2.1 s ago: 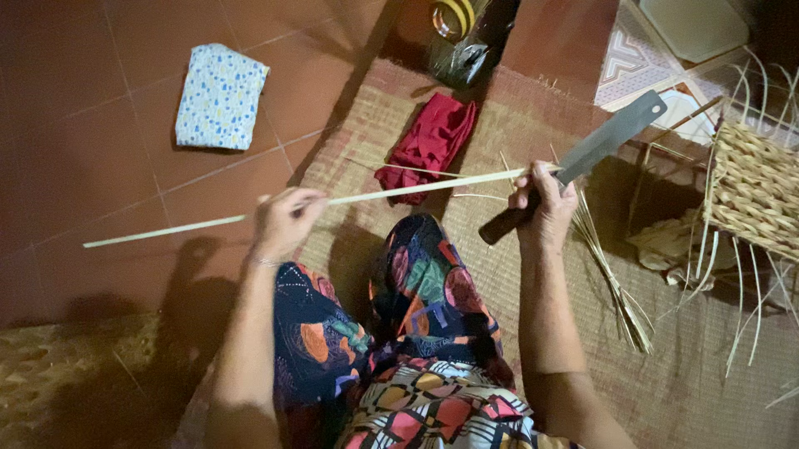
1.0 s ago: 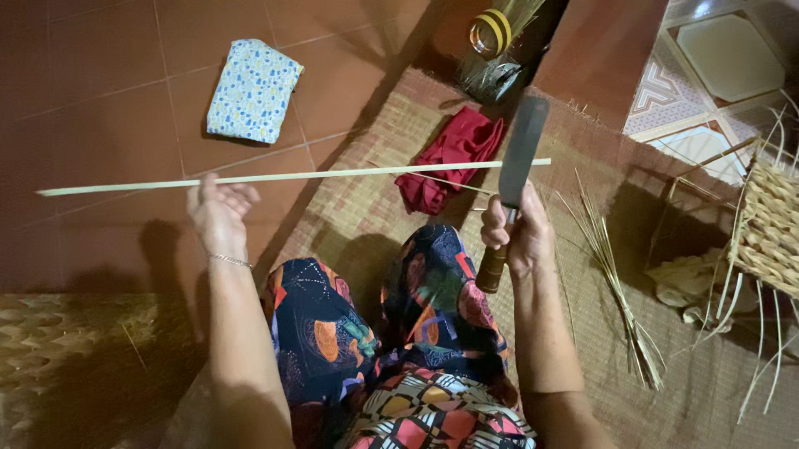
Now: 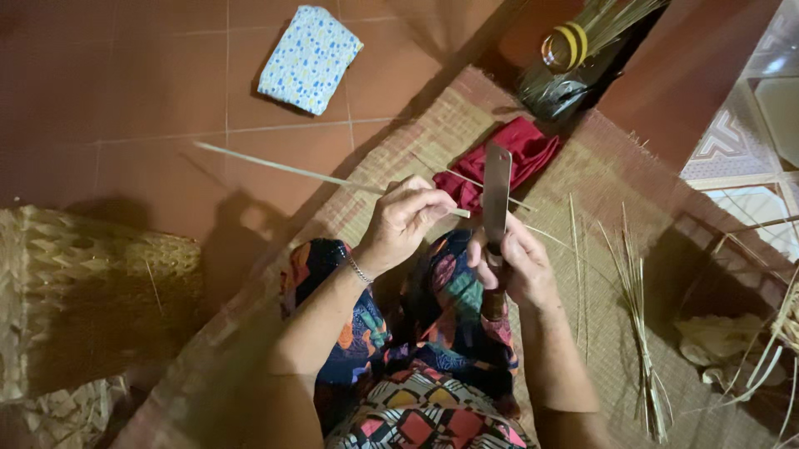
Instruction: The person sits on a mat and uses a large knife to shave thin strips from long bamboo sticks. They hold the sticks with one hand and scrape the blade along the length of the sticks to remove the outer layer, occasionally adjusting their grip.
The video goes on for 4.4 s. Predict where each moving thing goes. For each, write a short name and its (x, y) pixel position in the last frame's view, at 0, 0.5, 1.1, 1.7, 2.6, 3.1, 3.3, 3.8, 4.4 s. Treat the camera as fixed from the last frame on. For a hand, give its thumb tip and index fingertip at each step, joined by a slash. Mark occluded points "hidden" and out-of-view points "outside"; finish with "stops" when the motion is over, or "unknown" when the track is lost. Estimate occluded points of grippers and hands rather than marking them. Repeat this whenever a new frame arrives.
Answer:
large knife with wooden handle: (496, 228) (485, 254) (481, 263) (477, 268) (477, 247) (552, 221) (500, 232) (462, 185) (369, 103)
long bamboo strip: (335, 181) (346, 188) (352, 186) (357, 186) (401, 216) (452, 205) (485, 218) (524, 138) (336, 107)
left hand: (450, 208)/(448, 201) (448, 236)/(453, 223) (447, 246)/(452, 232) (450, 254)/(451, 241) (439, 230)/(442, 227) (393, 202)/(398, 198) (410, 212)/(411, 208) (422, 184)/(414, 150) (356, 164)/(345, 185)
right hand: (516, 239)/(481, 207) (508, 260)/(478, 279) (506, 276)/(463, 259) (495, 282)/(467, 260) (494, 255)/(457, 221) (570, 238)/(524, 191) (519, 239)/(478, 201) (468, 168)/(449, 164) (373, 116)/(392, 85)

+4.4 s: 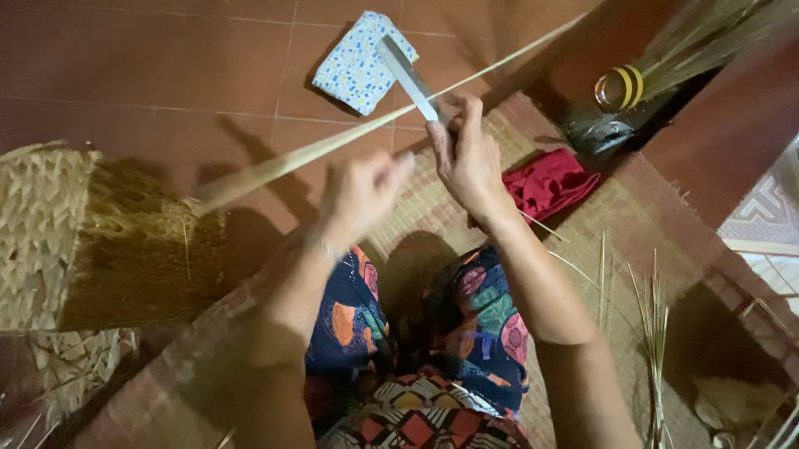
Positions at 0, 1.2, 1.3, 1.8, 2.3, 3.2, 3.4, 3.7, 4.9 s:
large knife with wooden handle: (431, 112) (686, 114) (706, 113) (779, 121) outside (696, 288) (722, 282) (762, 292) (570, 269)
long bamboo strip: (399, 112) (501, 190) (499, 195) (504, 218) (469, 189) (614, 209) (580, 218) (508, 215) (435, 176)
long bamboo strip: hidden hidden hidden hidden (472, 160) (572, 215) (537, 196) stops
left hand: (407, 167)/(393, 185) (389, 242)/(390, 236) (383, 250)/(382, 246) (363, 274)/(364, 266) (333, 253)/(336, 250) (496, 203)/(499, 202) (429, 196)/(432, 197) (370, 182)/(371, 186) (528, 213)/(522, 212)
right hand: (432, 125)/(454, 100) (669, 117)/(716, 110) (690, 117)/(741, 110) (764, 119)/outside outside (711, 292)/(716, 263) (757, 277)/(730, 262) outside/(782, 265) (597, 271)/(560, 224)

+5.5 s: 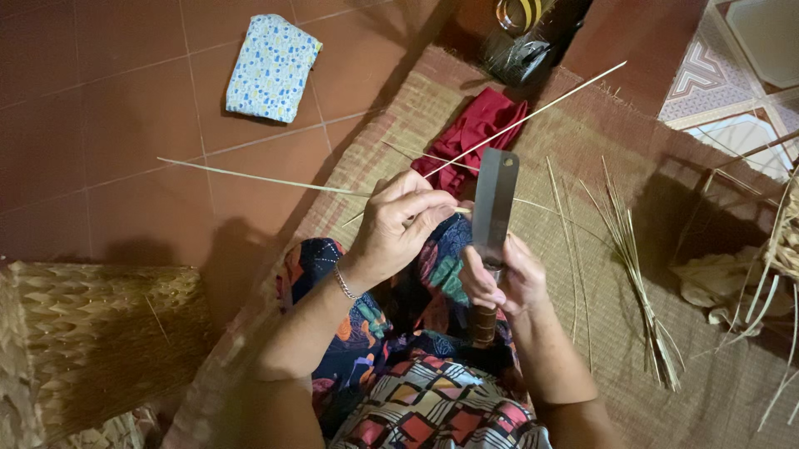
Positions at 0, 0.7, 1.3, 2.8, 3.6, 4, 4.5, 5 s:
large knife with wooden handle: (489, 247) (483, 250) (499, 238) (457, 231) (513, 211) (502, 220) (480, 226) (471, 237)
long bamboo strip: (318, 187) (311, 200) (339, 197) (353, 220) (335, 212) (345, 210) (348, 215) (339, 227)
left hand: (453, 210)/(451, 200) (453, 217)/(449, 210) (416, 206)/(417, 201) (419, 214)/(421, 215) (398, 197)/(398, 196) (413, 202)/(412, 198) (426, 206)/(422, 202) (432, 214)/(432, 211)
right hand: (513, 238)/(462, 204) (506, 247)/(461, 214) (525, 237)/(485, 205) (477, 232)/(428, 215) (541, 205)/(483, 169) (530, 202)/(472, 176) (497, 204)/(453, 182) (490, 227)/(440, 207)

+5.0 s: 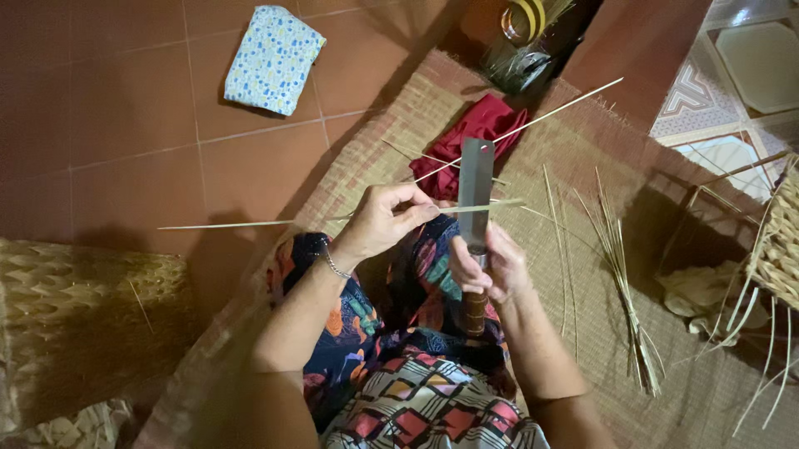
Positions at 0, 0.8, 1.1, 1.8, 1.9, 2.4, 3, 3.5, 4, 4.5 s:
large knife with wooden handle: (474, 234) (471, 236) (471, 235) (471, 231) (464, 230) (458, 232) (452, 234) (455, 238) (444, 238) (450, 233)
long bamboo strip: (343, 218) (360, 214) (367, 215) (389, 215) (376, 216) (399, 215) (414, 211) (437, 210) (462, 207) (456, 203)
left hand: (436, 211)/(435, 208) (426, 213)/(420, 215) (436, 213)/(431, 214) (426, 213)/(421, 217) (429, 211)/(422, 215) (436, 212)/(433, 215) (434, 207)/(423, 213) (420, 212)/(412, 218) (425, 212)/(424, 216) (409, 208)/(405, 212)
right hand: (494, 225)/(444, 204) (492, 226)/(446, 206) (490, 220)/(442, 213) (493, 213)/(443, 204) (483, 214)/(438, 212) (476, 217)/(443, 210) (467, 219)/(432, 212) (472, 219)/(427, 212) (462, 220)/(435, 209) (471, 212)/(421, 206)

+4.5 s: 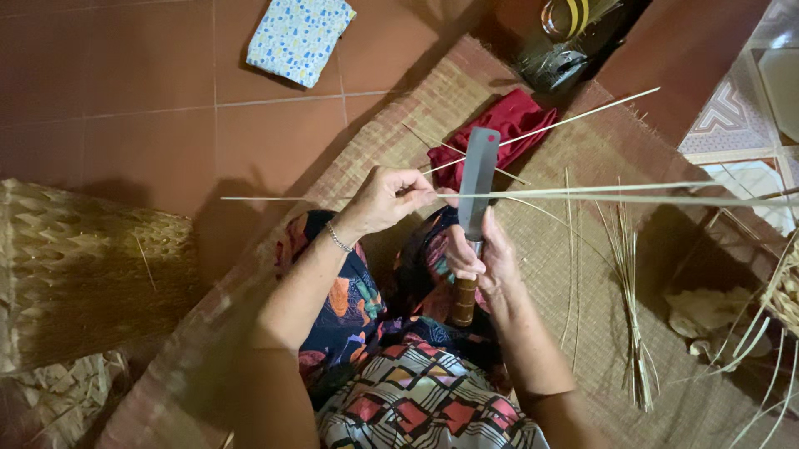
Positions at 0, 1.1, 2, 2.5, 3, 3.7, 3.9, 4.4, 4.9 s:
large knife with wooden handle: (472, 226) (470, 225) (460, 224) (450, 188) (407, 100) (440, 84) (491, 44) (577, 79) (493, 121)
long bamboo strip: (481, 196) (480, 194) (490, 192) (536, 135) (350, 128) (350, 161) (359, 157) (321, 150) (383, 142)
left hand: (432, 196)/(426, 199) (439, 191)/(424, 197) (435, 194)/(430, 197) (419, 166)/(414, 144) (374, 150)/(348, 104) (320, 207)/(317, 199) (290, 233)/(290, 227) (286, 210)/(286, 200) (328, 202)/(330, 197)
right hand: (496, 207)/(445, 195) (492, 206)/(447, 195) (484, 205)/(442, 203) (459, 159)/(439, 165) (404, 115)/(408, 81) (431, 100)/(451, 58) (499, 75)/(513, 21) (588, 61)/(581, 51) (509, 112)/(476, 87)

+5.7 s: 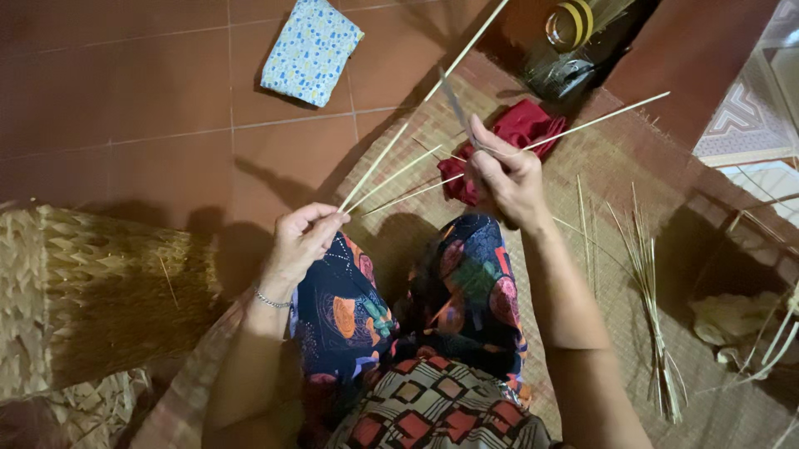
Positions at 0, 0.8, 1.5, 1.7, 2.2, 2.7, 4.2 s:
large knife with wooden handle: (476, 143) (555, 174) (549, 172) (615, 190) (665, 219) (633, 204) (513, 266)
long bamboo strip: (381, 160) (463, 132) (454, 134) (513, 151) (568, 183) (555, 189) (555, 189)
long bamboo strip: (518, 151) (518, 151) (552, 150) (593, 169) (673, 186) (548, 183) (329, 236)
left hand: (341, 216)/(347, 216) (372, 169)/(375, 164) (418, 147)/(420, 143) (461, 160)/(464, 159) (535, 175)/(537, 163) (427, 180)/(426, 177) (465, 230)/(466, 224)
right hand: (478, 155)/(477, 121) (544, 161)/(542, 171) (543, 162)/(538, 170) (589, 183)/(593, 179) (645, 196)/(652, 195) (618, 185)/(620, 171) (539, 268)/(489, 220)

